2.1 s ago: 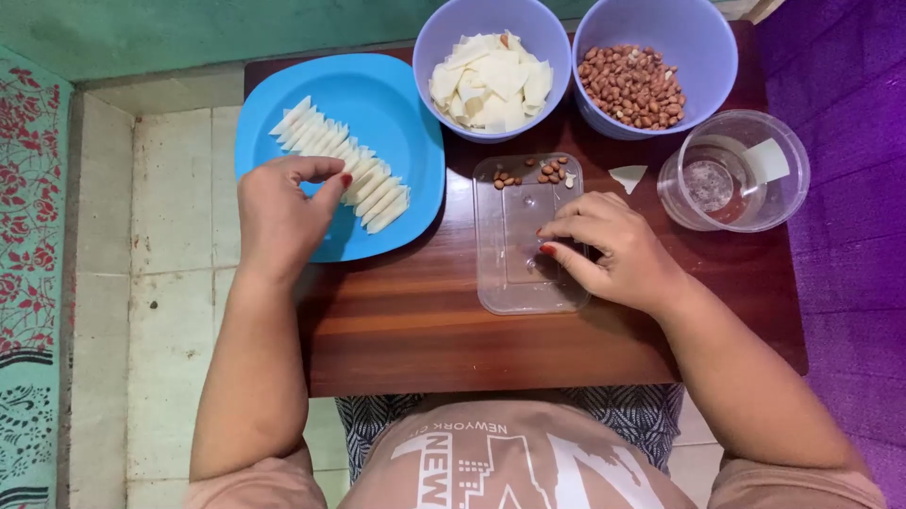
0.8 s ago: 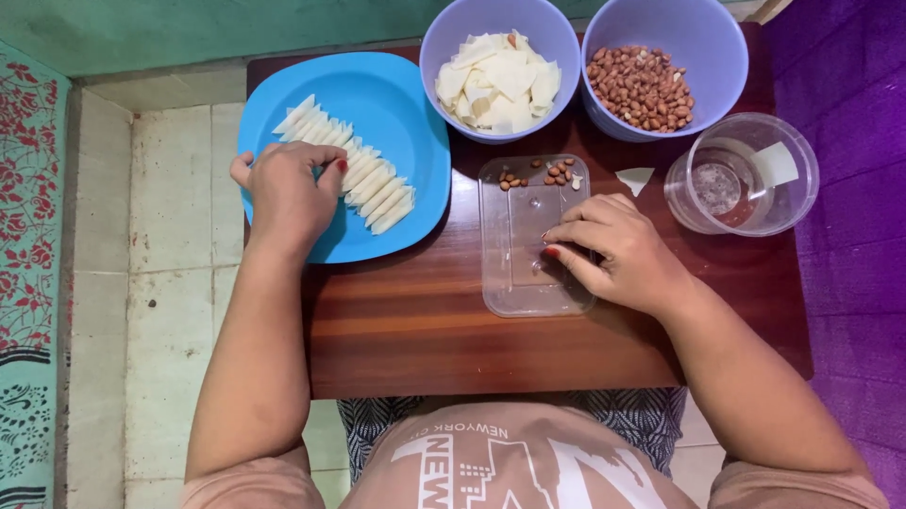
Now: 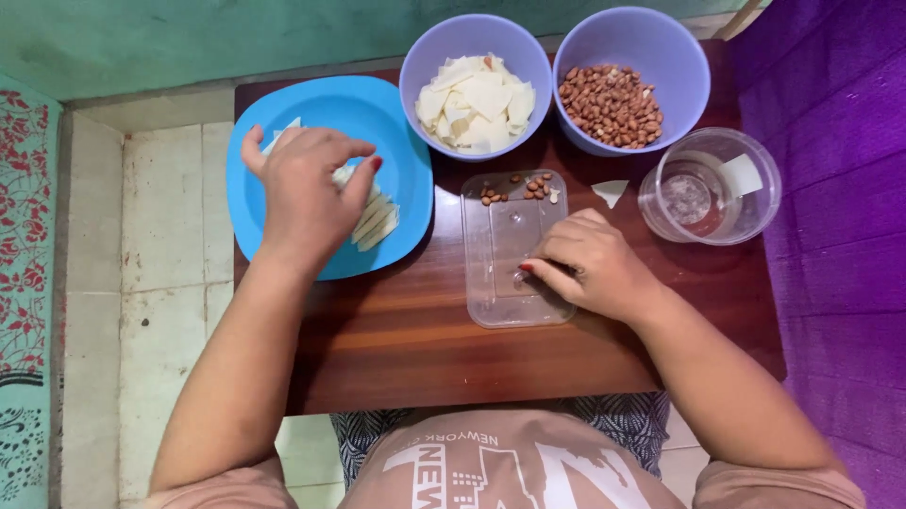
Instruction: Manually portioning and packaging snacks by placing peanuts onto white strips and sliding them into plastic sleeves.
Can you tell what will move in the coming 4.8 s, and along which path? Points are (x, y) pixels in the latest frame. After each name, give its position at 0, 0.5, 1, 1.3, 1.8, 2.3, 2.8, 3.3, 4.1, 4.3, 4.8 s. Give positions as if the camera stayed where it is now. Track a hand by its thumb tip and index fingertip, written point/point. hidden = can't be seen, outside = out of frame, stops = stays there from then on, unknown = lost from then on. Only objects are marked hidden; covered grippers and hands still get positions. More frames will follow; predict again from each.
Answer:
white pastry wrapper: hidden hidden (468, 156) (524, 244) (523, 253) (519, 249) (519, 244) (512, 233) stops
left hand: (372, 157)/(375, 152) (431, 110)/(429, 110) (452, 162)/(472, 144) (506, 256)/(522, 252) (509, 281)/(523, 270) (512, 289)/(522, 275) (514, 284)/(520, 271) (508, 280)/(517, 265) (509, 266)/(513, 254) (509, 264)/(512, 252) (513, 258)/(511, 254)
right hand: (526, 261)/(535, 263) (536, 264)/(542, 261) (545, 255)/(541, 244) (554, 234)/(551, 221) (564, 233)/(558, 226) (576, 216)/(571, 202) (549, 202)/(549, 202) (527, 254)/(532, 248) (526, 250)/(534, 251) stops

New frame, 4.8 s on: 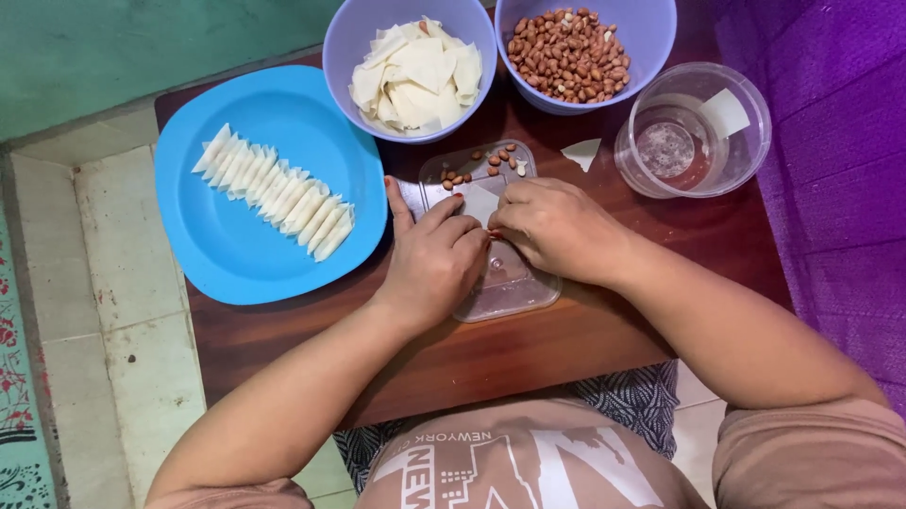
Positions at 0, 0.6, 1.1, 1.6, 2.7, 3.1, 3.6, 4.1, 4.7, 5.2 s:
white pastry wrapper: (480, 206) (480, 208) (479, 206) (483, 210) (485, 211) (484, 209) (491, 224) stops

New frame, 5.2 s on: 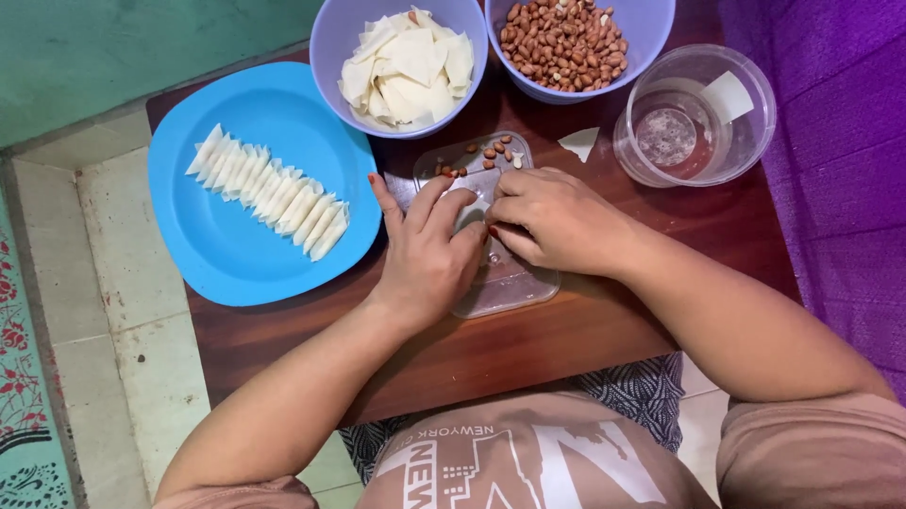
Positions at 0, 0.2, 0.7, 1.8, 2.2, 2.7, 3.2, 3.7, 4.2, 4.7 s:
white pastry wrapper: (483, 218) (487, 221) (493, 220) (480, 218) (485, 222) (486, 225) (486, 227) (490, 224) (478, 241) (468, 238)
left hand: (483, 222)/(477, 225) (483, 222)/(480, 224) (479, 218)/(476, 220) (480, 219)/(476, 213) (481, 223)/(477, 219) (482, 226)/(474, 224) (479, 224)/(475, 222) (477, 222)/(473, 218) (471, 243)/(474, 245) (483, 253)/(474, 206)
right hand: (498, 227)/(505, 222) (503, 224)/(504, 219) (512, 210)/(501, 208) (495, 226)/(502, 215) (496, 224)/(505, 219) (497, 227)/(502, 220) (494, 229)/(503, 222) (496, 233)/(499, 216) (483, 238)/(485, 231) (489, 238)/(494, 240)

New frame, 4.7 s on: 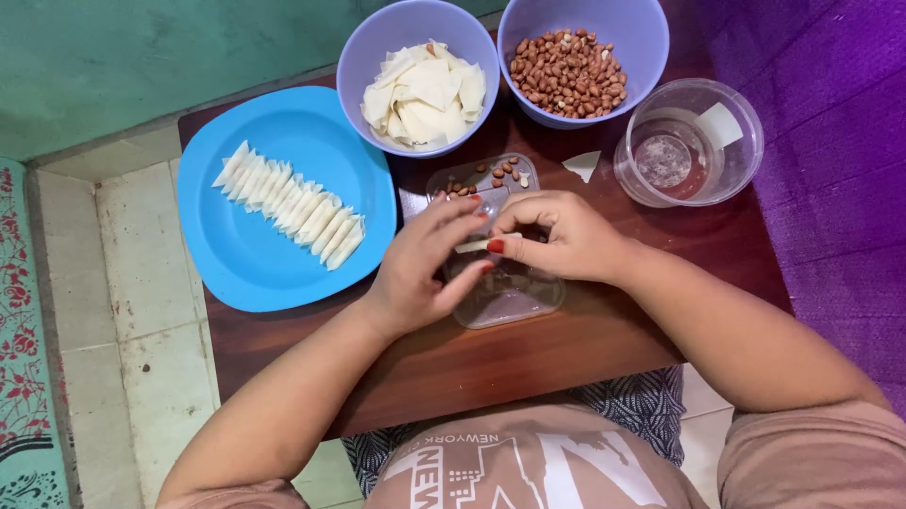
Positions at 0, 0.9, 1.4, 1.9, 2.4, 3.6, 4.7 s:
white pastry wrapper: (476, 246) (475, 246) (462, 235) (463, 245) (467, 265) (490, 235) (287, 184)
left hand: (490, 259)/(484, 215) (477, 251)/(475, 211) (477, 247)/(455, 194) (475, 254)/(451, 194) (474, 264)/(480, 194) (481, 250)/(487, 242) (271, 202)/(279, 190)
right hand: (496, 246)/(500, 249) (490, 248)/(480, 228) (489, 242)/(483, 238) (491, 248)/(486, 219) (492, 261)/(474, 205) (498, 233)/(493, 189) (497, 236)/(489, 222)

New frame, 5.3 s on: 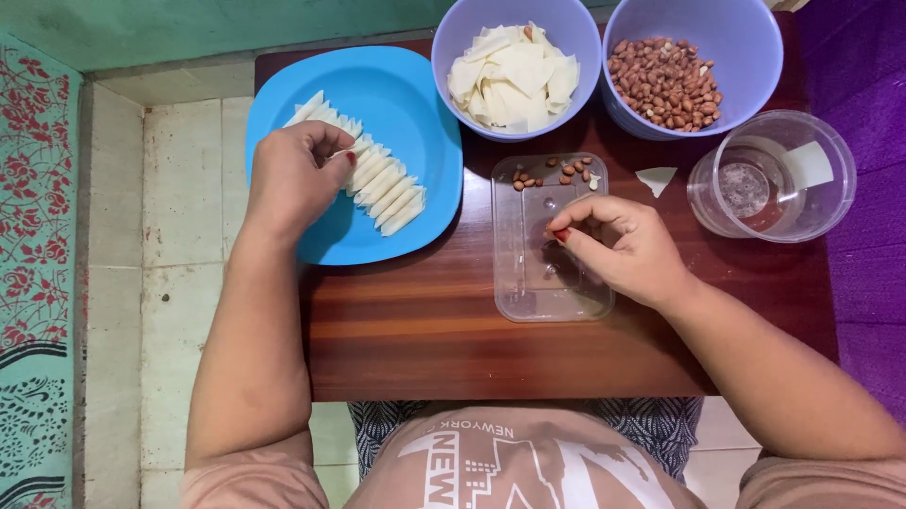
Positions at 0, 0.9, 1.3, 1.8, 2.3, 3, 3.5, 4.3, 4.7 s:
white pastry wrapper: hidden hidden hidden hidden hidden hidden (534, 64) (565, 217) (562, 232)
left hand: (340, 162)/(349, 151) (330, 165)/(345, 157) (333, 164)/(345, 157) (334, 161)/(345, 153) (357, 135)/(365, 125) (510, 101)/(520, 98) (509, 65)/(516, 64) (511, 224)/(521, 222) (493, 242)/(498, 246)
right hand: (568, 239)/(559, 235) (574, 237)/(562, 234) (574, 239)/(562, 234) (577, 235)/(566, 232) (581, 222)/(568, 221) (591, 238)/(576, 230) (598, 231)/(584, 218) (586, 208)/(576, 200) (577, 233)/(560, 218)

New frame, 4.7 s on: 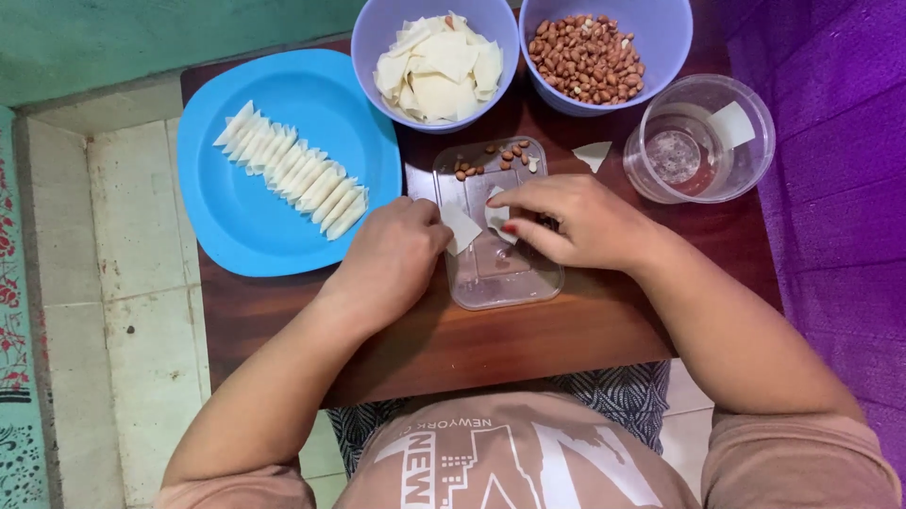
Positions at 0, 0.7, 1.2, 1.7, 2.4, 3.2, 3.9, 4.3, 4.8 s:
white pastry wrapper: (500, 219) (504, 234) (503, 241) (501, 237) (506, 223) (502, 230) (501, 238) (496, 227) (497, 223)
white pastry wrapper: (460, 228) (471, 219) (467, 230) (462, 218) (452, 203) stops
left hand: (437, 237)/(443, 240) (477, 225)/(479, 223) (455, 233)/(457, 227) (460, 254)/(467, 228) (515, 272)/(510, 240) (499, 247)/(486, 225) (500, 267)/(497, 256) (498, 245)/(494, 242) (496, 246)/(494, 239)
right hand: (514, 219)/(497, 206) (518, 236)/(522, 220) (517, 241)/(513, 234) (497, 230)/(504, 218) (532, 168)/(534, 159) (527, 171)/(532, 163) (527, 173)/(532, 167) (517, 218)/(519, 211) (511, 245)/(514, 244)

